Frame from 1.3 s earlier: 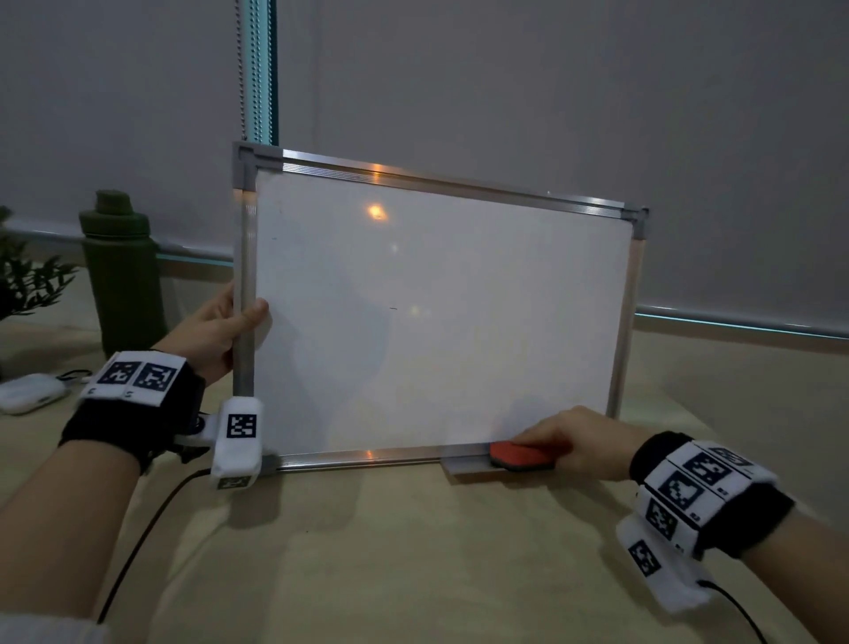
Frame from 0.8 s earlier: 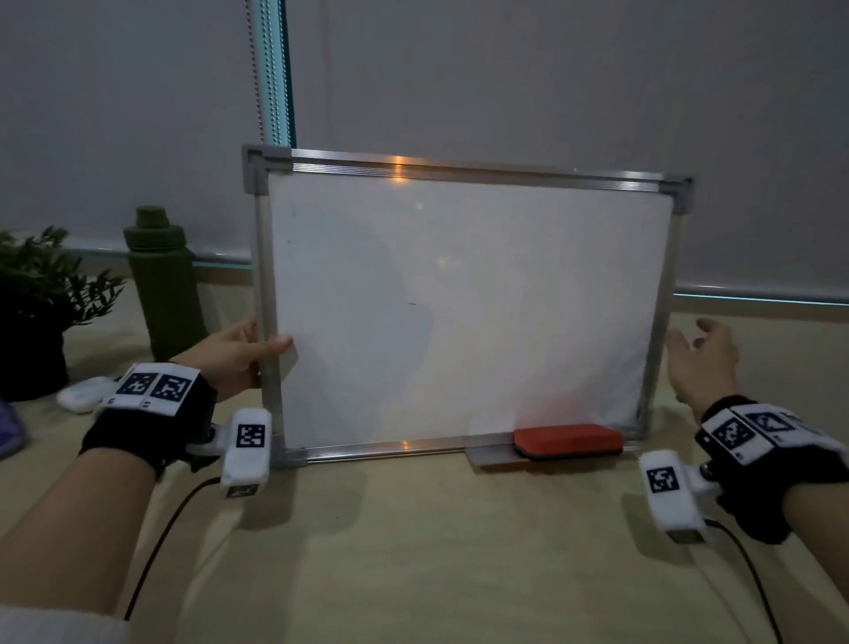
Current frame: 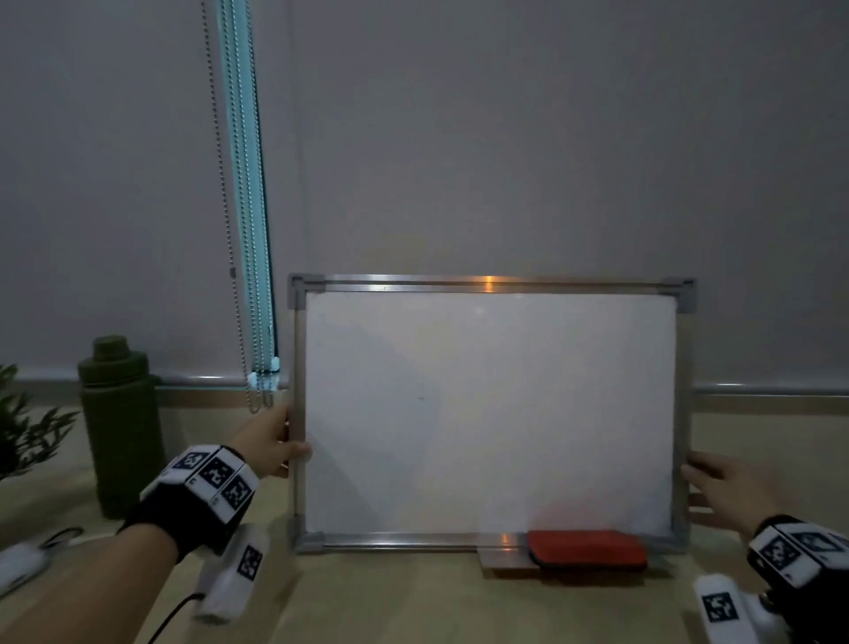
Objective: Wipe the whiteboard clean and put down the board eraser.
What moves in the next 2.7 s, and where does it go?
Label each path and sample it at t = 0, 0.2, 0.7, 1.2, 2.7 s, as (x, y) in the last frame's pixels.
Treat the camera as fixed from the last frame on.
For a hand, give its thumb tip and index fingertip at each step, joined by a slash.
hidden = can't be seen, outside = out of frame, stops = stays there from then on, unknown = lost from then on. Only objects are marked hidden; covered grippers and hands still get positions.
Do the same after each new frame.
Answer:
aluminum-framed whiteboard: (491, 414) (489, 398) (479, 378) stops
red board eraser: (586, 550) (579, 519) (559, 487) (561, 486) (557, 480)
left hand: (303, 448)/(304, 433) (327, 428)/(329, 412) (339, 405)/(331, 397) (327, 398)/(326, 420) (354, 457)/(350, 460)
right hand: (686, 474)/(678, 462) (671, 448)/(667, 439) (632, 439)/(638, 418) (622, 460)/(621, 440) (608, 452)/(614, 466)

